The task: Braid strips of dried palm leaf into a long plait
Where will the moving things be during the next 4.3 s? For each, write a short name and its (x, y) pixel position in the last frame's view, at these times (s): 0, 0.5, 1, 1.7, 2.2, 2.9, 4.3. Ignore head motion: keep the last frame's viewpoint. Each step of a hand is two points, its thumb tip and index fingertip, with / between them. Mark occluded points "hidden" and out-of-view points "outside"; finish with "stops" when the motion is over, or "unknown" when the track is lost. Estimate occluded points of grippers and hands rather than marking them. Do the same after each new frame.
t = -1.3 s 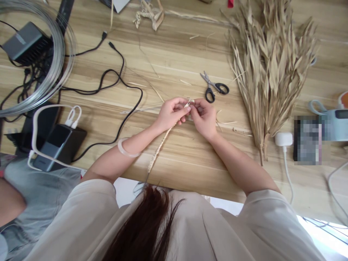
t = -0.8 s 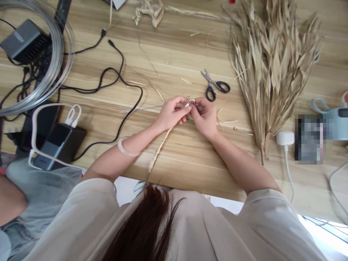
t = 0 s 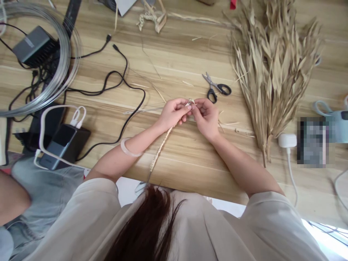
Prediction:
left hand: (194, 106)/(192, 107) (194, 103)/(192, 106) (192, 102)/(190, 104) (191, 99)/(187, 105) (191, 99)/(188, 106) (189, 96)/(185, 108) (194, 101)/(188, 109)
right hand: (192, 106)/(192, 105) (192, 107)/(192, 104) (197, 110)/(197, 112) (192, 107)/(196, 100) (189, 109)/(190, 111) (191, 109)/(190, 115) (188, 110)/(190, 116)

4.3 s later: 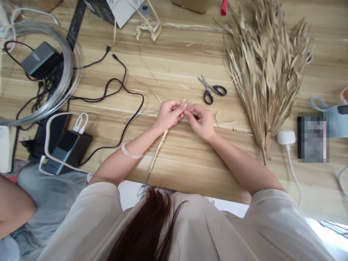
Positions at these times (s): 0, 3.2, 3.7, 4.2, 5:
left hand: (190, 103)/(185, 111) (180, 96)/(181, 105) (180, 97)/(181, 106) (183, 102)/(183, 107) (185, 120)/(182, 117)

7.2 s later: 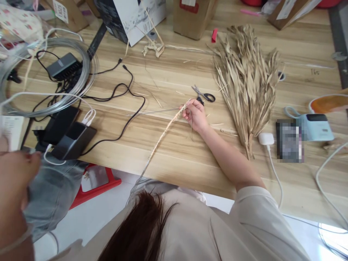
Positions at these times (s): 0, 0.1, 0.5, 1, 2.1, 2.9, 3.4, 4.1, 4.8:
right hand: (185, 101)/(190, 106) (185, 101)/(190, 107) (185, 101)/(190, 107) (185, 102)/(189, 108) (185, 103)/(188, 108) (181, 107)/(178, 109) (180, 109)/(177, 111) (179, 108)/(178, 112) (177, 110)/(177, 114)

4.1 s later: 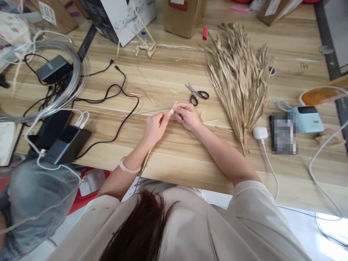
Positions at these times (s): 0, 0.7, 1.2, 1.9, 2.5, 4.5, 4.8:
braided palm leaf plait: (159, 130) (156, 133) (155, 135) (154, 138) (156, 138) (158, 131) (157, 131)
light blue power bank: (307, 120) (307, 120) (307, 120) (307, 120) (307, 120) (304, 116) (302, 114)
left hand: (170, 114)/(169, 123) (170, 114)/(169, 121) (169, 114)/(167, 123) (171, 115)/(169, 122) (180, 104)/(176, 113) stops
right hand: (172, 107)/(171, 110) (170, 109)/(171, 112) (170, 110)/(168, 114) (170, 108)/(170, 114) (176, 102)/(175, 107) (309, 108)/(316, 104) unknown

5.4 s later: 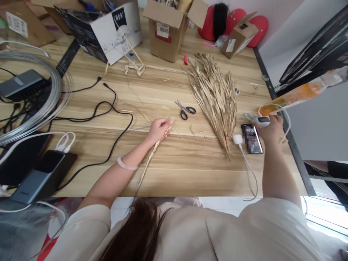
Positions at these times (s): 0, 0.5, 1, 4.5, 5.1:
braided palm leaf plait: (155, 147) (154, 149) (153, 152) (144, 169) (142, 169)
left hand: (175, 121)/(170, 128) (176, 121)/(171, 128) (175, 122)/(171, 129) (153, 144)/(152, 149) (155, 141)/(153, 147)
right hand: (252, 123)/(266, 117) (215, 200)/(212, 194) (170, 179)/(168, 179) unknown

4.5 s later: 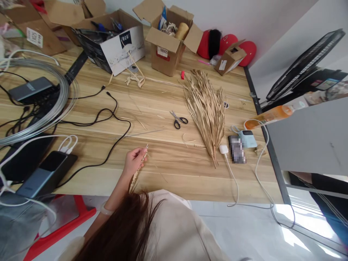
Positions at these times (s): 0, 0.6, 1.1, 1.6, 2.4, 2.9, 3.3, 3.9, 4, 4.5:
braided palm leaf plait: (136, 173) (135, 172) (145, 168) (147, 155) (148, 155) (148, 155) (149, 153) (147, 156) stops
left hand: (146, 150)/(145, 155) (149, 148)/(146, 153) (164, 143)/(161, 149) (163, 131)/(161, 138) (164, 133)/(160, 136) (166, 135)/(161, 137) (163, 131)/(161, 136) (165, 135)/(161, 138) (165, 135)/(161, 138) (161, 135)/(159, 138)

